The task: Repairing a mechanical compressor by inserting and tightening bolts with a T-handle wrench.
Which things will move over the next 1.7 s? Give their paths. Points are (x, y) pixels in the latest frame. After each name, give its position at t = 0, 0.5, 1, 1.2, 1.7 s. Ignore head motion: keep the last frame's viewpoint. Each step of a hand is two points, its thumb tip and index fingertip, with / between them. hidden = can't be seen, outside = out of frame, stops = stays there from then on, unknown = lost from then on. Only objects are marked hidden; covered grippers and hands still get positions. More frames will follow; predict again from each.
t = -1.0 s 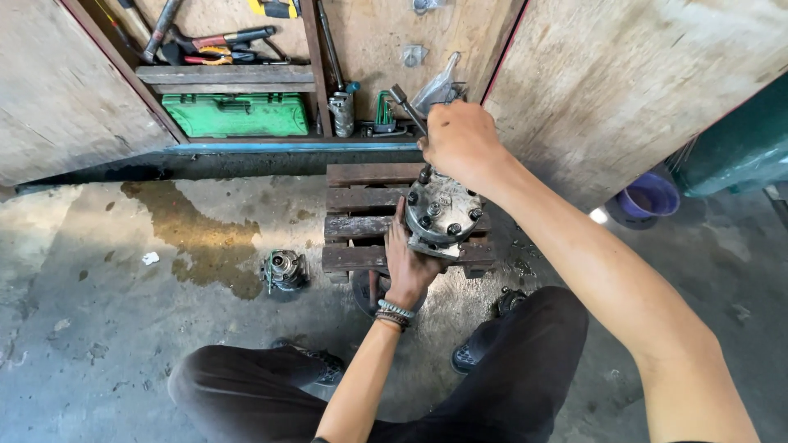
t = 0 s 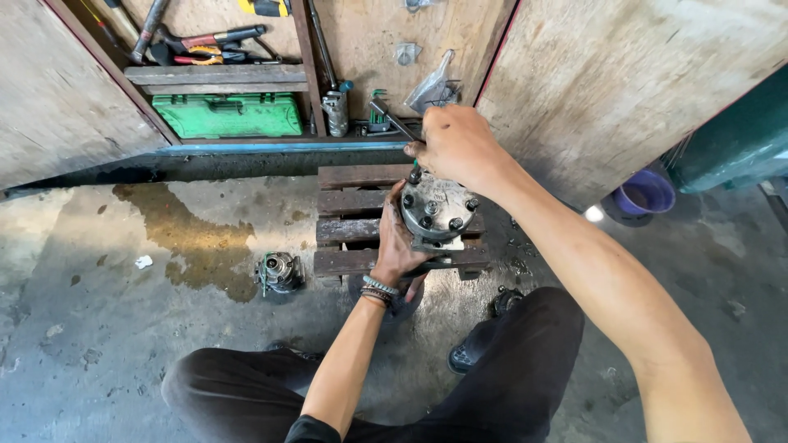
right hand: (413, 148)/(435, 143) (412, 153)/(433, 141) (410, 146)/(436, 131) (410, 152)/(433, 143) (435, 155)/(432, 136)

